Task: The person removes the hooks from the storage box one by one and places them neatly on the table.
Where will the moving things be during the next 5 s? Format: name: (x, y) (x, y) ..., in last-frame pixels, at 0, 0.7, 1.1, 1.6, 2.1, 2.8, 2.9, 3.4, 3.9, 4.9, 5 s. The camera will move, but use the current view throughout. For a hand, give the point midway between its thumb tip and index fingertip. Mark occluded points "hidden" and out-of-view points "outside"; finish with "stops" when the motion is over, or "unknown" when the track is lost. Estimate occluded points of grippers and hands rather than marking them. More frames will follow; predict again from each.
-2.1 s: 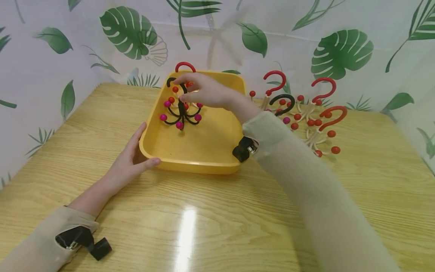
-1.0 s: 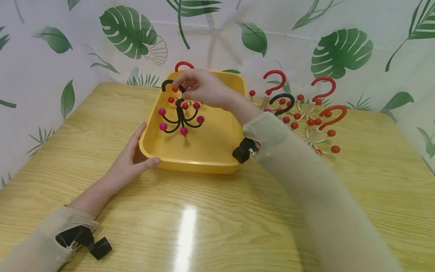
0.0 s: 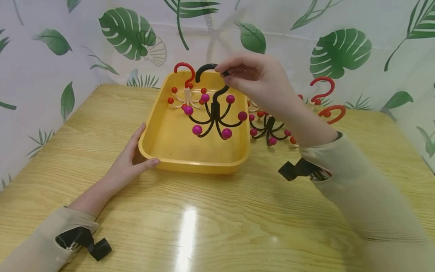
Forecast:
black multi-prong hook with magenta balls: (215, 110) (269, 117) (282, 125) (280, 145) (281, 157) (274, 161) stops
right hand: (228, 81) (286, 88) (298, 97) (296, 118) (295, 128) (287, 135) stops

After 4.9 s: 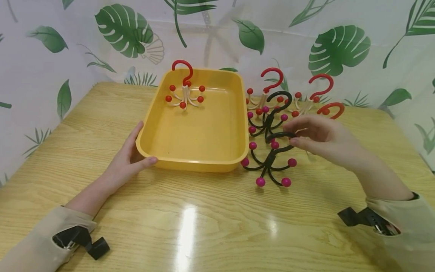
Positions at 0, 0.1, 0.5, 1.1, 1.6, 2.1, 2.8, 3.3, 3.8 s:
right hand: (289, 134) (288, 132) (272, 114) (229, 73) (199, 49) (187, 50) (188, 73) (191, 75) (185, 73)

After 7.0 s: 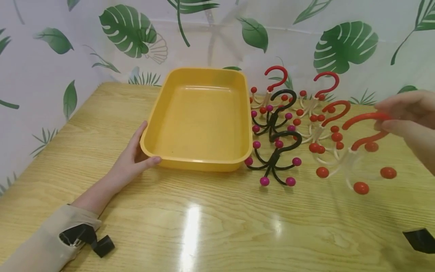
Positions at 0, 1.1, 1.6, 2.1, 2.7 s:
cream multi-prong hook with red top and red balls: (351, 156) (337, 174) (336, 176) stops
right hand: (373, 113) (355, 138) (354, 142) (355, 143) (356, 147)

